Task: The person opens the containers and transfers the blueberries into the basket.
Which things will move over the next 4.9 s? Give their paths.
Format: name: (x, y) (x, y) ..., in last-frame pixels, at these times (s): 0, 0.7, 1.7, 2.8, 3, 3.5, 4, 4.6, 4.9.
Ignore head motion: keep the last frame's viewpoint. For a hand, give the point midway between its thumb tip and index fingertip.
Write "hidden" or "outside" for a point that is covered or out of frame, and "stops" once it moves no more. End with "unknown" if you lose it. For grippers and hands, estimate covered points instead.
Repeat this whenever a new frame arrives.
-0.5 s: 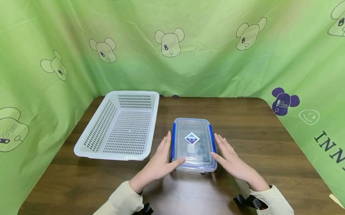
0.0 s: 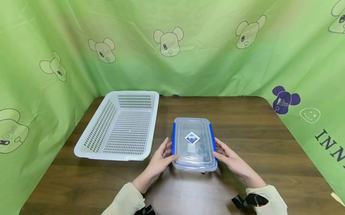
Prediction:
right hand: (223, 145) (221, 145) (223, 145) (226, 143) (227, 144) (227, 148) (225, 154) (224, 150) (224, 151)

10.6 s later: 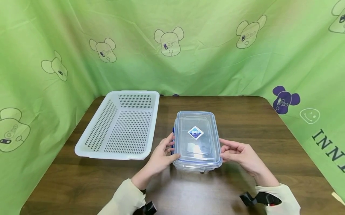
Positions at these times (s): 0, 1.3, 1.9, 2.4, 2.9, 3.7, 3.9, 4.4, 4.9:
clear plastic lid with diamond label: (197, 138) (255, 145) (255, 160) (252, 164) stops
left hand: (185, 144) (241, 149) (248, 165) (247, 171) (255, 177) (228, 169) (218, 154) (209, 133) (210, 146)
right hand: (228, 148) (290, 161) unknown

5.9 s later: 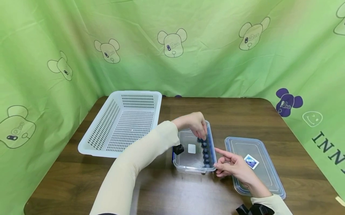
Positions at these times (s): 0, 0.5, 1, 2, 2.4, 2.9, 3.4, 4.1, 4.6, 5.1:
blueberry: (204, 139) (188, 114) (156, 105) (143, 124) stops
left hand: (214, 137) (196, 113) (166, 104) (153, 123) (150, 123) (157, 106) (176, 104) (201, 121) (207, 132) (209, 139)

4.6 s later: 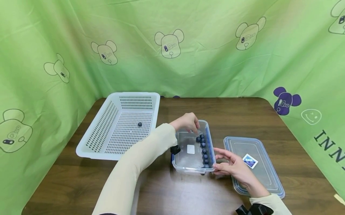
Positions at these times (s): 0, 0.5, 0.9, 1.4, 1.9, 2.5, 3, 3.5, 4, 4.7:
blueberry: (198, 139) (197, 140) (197, 140) (201, 129) (195, 114) (169, 101) (148, 103) (136, 114) (136, 123) (136, 123)
left hand: (206, 132) (208, 139) (206, 138) (208, 129) (203, 115) (179, 101) (157, 103) (145, 114) (145, 123) (147, 115)

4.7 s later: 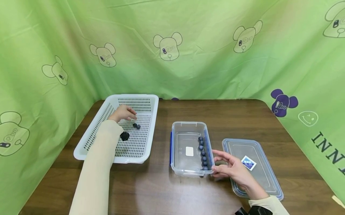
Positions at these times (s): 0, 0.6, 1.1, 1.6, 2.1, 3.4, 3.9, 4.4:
blueberry: (201, 148) (201, 148) (201, 148) (201, 148) (201, 148) (203, 146) (194, 126) (170, 107)
left hand: (145, 117) (160, 102) (186, 106) (202, 131) (209, 146) (213, 146) (203, 125) (179, 106)

